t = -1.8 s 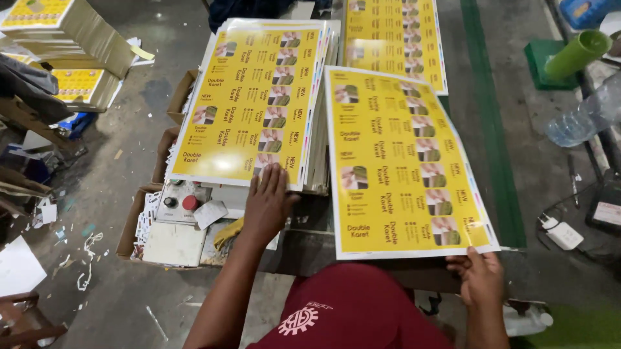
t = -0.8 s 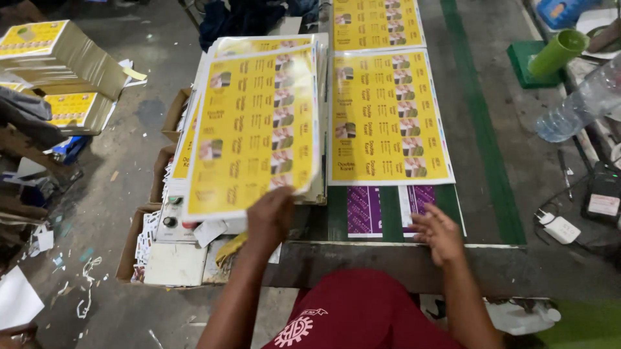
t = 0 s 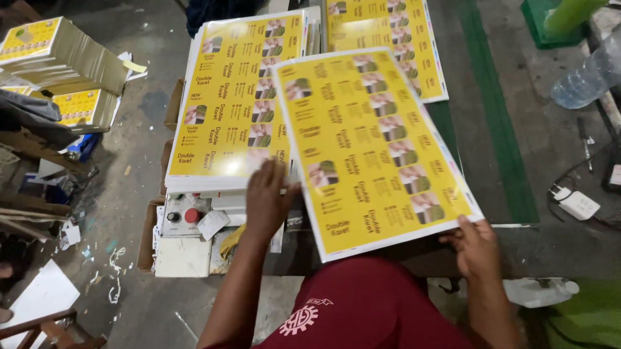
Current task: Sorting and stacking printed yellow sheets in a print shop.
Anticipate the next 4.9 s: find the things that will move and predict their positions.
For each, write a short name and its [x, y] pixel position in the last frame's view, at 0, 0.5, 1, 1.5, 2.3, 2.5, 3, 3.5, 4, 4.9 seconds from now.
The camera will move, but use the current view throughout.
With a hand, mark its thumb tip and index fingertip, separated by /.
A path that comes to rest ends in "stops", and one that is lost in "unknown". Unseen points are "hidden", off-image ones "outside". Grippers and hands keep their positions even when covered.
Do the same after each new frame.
yellow printed sheet: [374, 150] [415, 153] [396, 123] [385, 57] [385, 57] [385, 57] [385, 57] hidden hidden hidden
yellow printed sheet: [241, 97] [241, 97] [248, 101] [284, 131] [406, 157] [416, 160] [403, 139] [413, 64] stops
yellow printed sheet: hidden hidden hidden [194, 113] [194, 113] [247, 117] [258, 112] [287, 122] [350, 142] [412, 158]
yellow printed sheet: hidden hidden hidden hidden hidden hidden hidden [250, 121] [250, 121] [273, 117]
left hand: [298, 183]/[285, 163] [274, 194]/[271, 179] [256, 175]/[251, 176] [353, 210]/[354, 197] [269, 201]/[266, 183] [256, 195]/[258, 186] [265, 193]/[271, 192] [320, 200]/[323, 194] [341, 213]/[340, 196] [278, 185]/[268, 192]
right hand: [462, 217]/[462, 215] [485, 240]/[482, 234] [452, 194]/[453, 187] [390, 219]/[383, 201] [492, 233]/[492, 227] [492, 242]/[491, 244] [456, 212]/[455, 211] [432, 209]/[433, 196] [432, 208]/[427, 204] [483, 244]/[480, 241]

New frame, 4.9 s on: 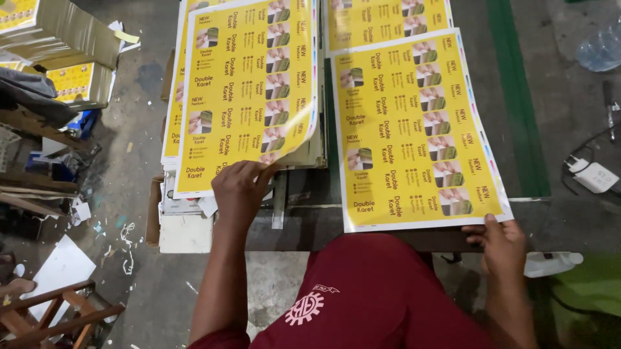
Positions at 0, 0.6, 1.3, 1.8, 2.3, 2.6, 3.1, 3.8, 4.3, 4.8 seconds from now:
yellow printed sheet: [415, 131] [405, 93] [391, 15] [391, 15] [391, 15] [391, 15] hidden hidden hidden hidden
yellow printed sheet: [247, 95] [244, 96] [331, 121] [423, 128] [417, 127] [406, 113] [385, 13] stops
yellow printed sheet: hidden [283, 151] [283, 151] [253, 93] [258, 104] [258, 99] [279, 115] [390, 122] [425, 134] [403, 122]
left hand: [273, 165]/[262, 173] [220, 152]/[238, 161] [381, 211]/[373, 188] [280, 190]/[280, 173] [272, 167]/[270, 162] [279, 163]/[282, 165] [328, 188]/[328, 181] [290, 161]/[273, 139] [272, 167]/[264, 159] [245, 139]/[237, 142]
right hand: [490, 218]/[487, 215] [475, 172]/[481, 163] [410, 184]/[411, 174] [507, 203]/[505, 194] [494, 212]/[489, 210] [464, 193]/[462, 191] [437, 190]/[438, 175] [472, 194]/[470, 187] [487, 217]/[484, 210] [453, 203]/[450, 200]

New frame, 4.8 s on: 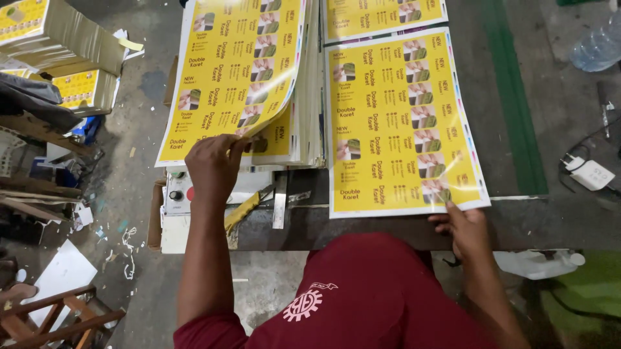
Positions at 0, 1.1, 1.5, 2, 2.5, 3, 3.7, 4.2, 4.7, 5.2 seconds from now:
yellow printed sheet: [400, 124] [376, 21] [376, 21] [376, 21] [376, 21] hidden hidden hidden hidden hidden
yellow printed sheet: [238, 73] [344, 124] [402, 137] [405, 138] [394, 105] [382, 20] [382, 20] [382, 20] [382, 20] hidden
yellow printed sheet: [274, 139] [274, 139] [235, 96] [237, 92] [228, 95] [296, 128] [409, 125] [404, 137] [398, 104] [377, 14]
yellow printed sheet: hidden hidden hidden hidden [268, 145] [268, 145] [238, 96] [242, 94] [237, 94] [295, 128]
left hand: [246, 140]/[238, 143] [322, 178]/[320, 168] [270, 181]/[264, 159] [255, 168]/[251, 166] [221, 151]/[223, 155] [391, 209]/[387, 197] [257, 190]/[259, 179] [269, 165]/[257, 170] [225, 146]/[228, 149] [378, 197]/[375, 195]
right hand: [450, 205]/[447, 202] [435, 191]/[434, 186] [476, 215]/[473, 210] [472, 218]/[467, 217] [470, 190]/[470, 184] [392, 201]/[384, 195] [498, 212]/[497, 204] [482, 219]/[481, 208] [468, 179]/[475, 171] [387, 208]/[382, 194]

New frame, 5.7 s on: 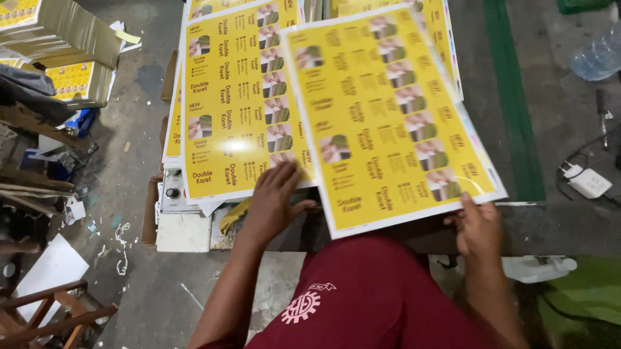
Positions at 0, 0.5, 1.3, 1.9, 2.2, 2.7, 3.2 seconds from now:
yellow printed sheet: [388, 116] [425, 134] [397, 111] [375, 40] stops
yellow printed sheet: [243, 102] [241, 95] [241, 98] [217, 92] [281, 88] [384, 102] [404, 133]
yellow printed sheet: hidden hidden hidden [264, 133] [264, 133] [264, 133] [233, 100]
left hand: [314, 205]/[302, 171] [254, 162]/[252, 159] [267, 175]/[269, 174] [208, 156]/[215, 154] [346, 174]/[340, 171] [308, 203]/[290, 159] [244, 166]/[242, 161]
right hand: [468, 195]/[465, 192] [491, 215]/[488, 210] [451, 189]/[450, 187] [434, 146]/[437, 136] [363, 191]/[362, 167] [452, 185]/[449, 179] [463, 213]/[464, 201]

